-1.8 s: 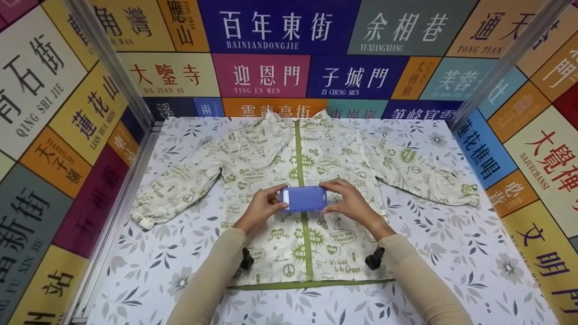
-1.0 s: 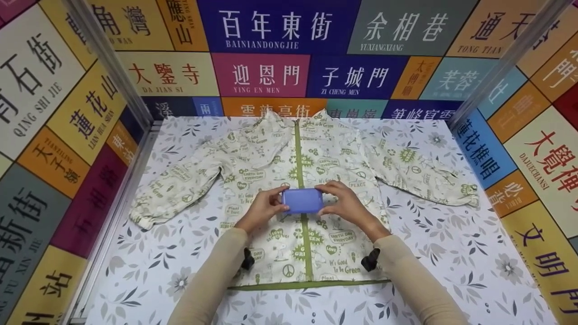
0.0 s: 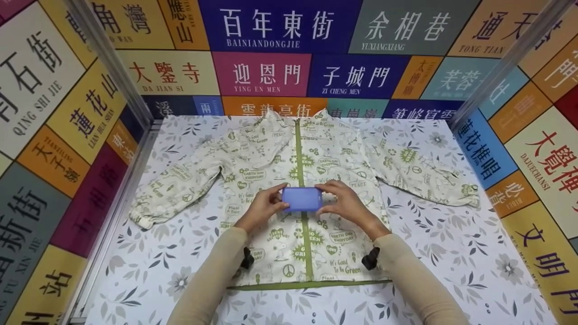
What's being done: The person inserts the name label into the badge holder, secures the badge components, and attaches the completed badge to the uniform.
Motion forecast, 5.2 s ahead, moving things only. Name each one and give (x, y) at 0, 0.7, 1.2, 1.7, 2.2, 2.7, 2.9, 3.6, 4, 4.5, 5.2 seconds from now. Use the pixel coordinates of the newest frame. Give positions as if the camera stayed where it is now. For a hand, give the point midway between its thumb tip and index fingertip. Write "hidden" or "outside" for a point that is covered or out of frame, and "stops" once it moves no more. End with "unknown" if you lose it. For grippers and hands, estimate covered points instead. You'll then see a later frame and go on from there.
blue badge holder with name label: (301, 199) (303, 194) (303, 188) (300, 184) (301, 184) (301, 186) (302, 186) (297, 181) stops
right hand: (322, 195) (323, 190) (322, 179) (319, 170) (317, 166) (316, 165) (316, 165) (325, 168) (340, 178) (343, 185) (343, 183)

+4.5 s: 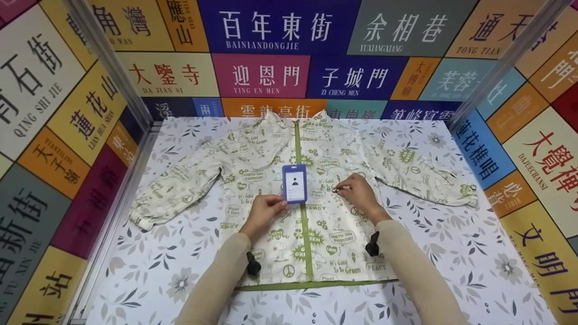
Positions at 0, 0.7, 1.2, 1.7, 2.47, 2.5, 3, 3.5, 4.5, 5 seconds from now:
blue badge holder with name label: (294, 183) (295, 183) (298, 186) (304, 189) (306, 190) (306, 190) (306, 190) (306, 190) (298, 190) (294, 193)
small metal badge clip: (336, 190) (337, 186) (331, 175) (323, 162) (314, 157) (314, 157) (311, 159) (310, 160) (299, 166) (296, 171)
left hand: (293, 199) (294, 199) (296, 201) (300, 203) (302, 203) (302, 203) (301, 203) (300, 202) (304, 181) (304, 178)
right hand: (342, 185) (342, 184) (337, 171) (330, 155) (318, 151) (317, 151) (314, 151) (314, 151) (303, 158) (300, 163)

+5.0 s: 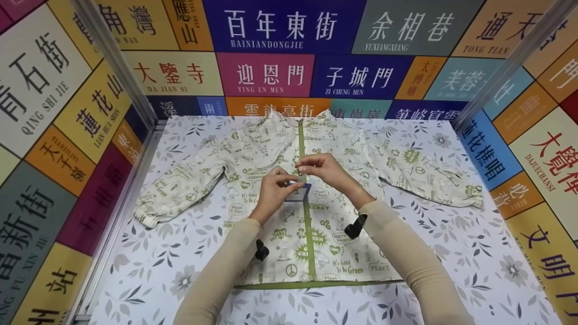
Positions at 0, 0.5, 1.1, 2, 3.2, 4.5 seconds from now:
blue badge holder with name label: (298, 192) (295, 197) (293, 202) (291, 204) (283, 196) (276, 203)
small metal badge clip: (300, 171) (298, 176) (294, 179) (289, 177) (281, 168) (272, 176)
left hand: (308, 178) (307, 183) (303, 186) (298, 183) (273, 162) (269, 162)
right hand: (304, 163) (302, 168) (300, 172) (292, 167) (286, 155) (280, 166)

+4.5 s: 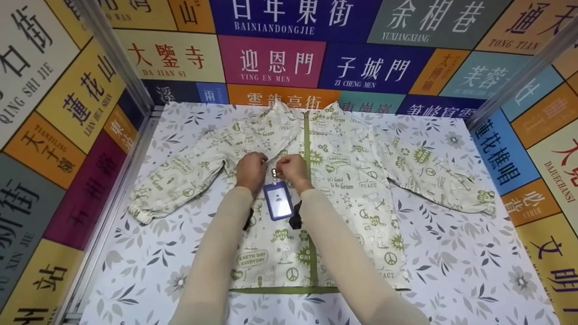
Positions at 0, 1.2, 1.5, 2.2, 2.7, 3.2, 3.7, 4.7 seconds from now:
blue badge holder with name label: (278, 200) (279, 200) (279, 199) (276, 196) (276, 196) (269, 195) stops

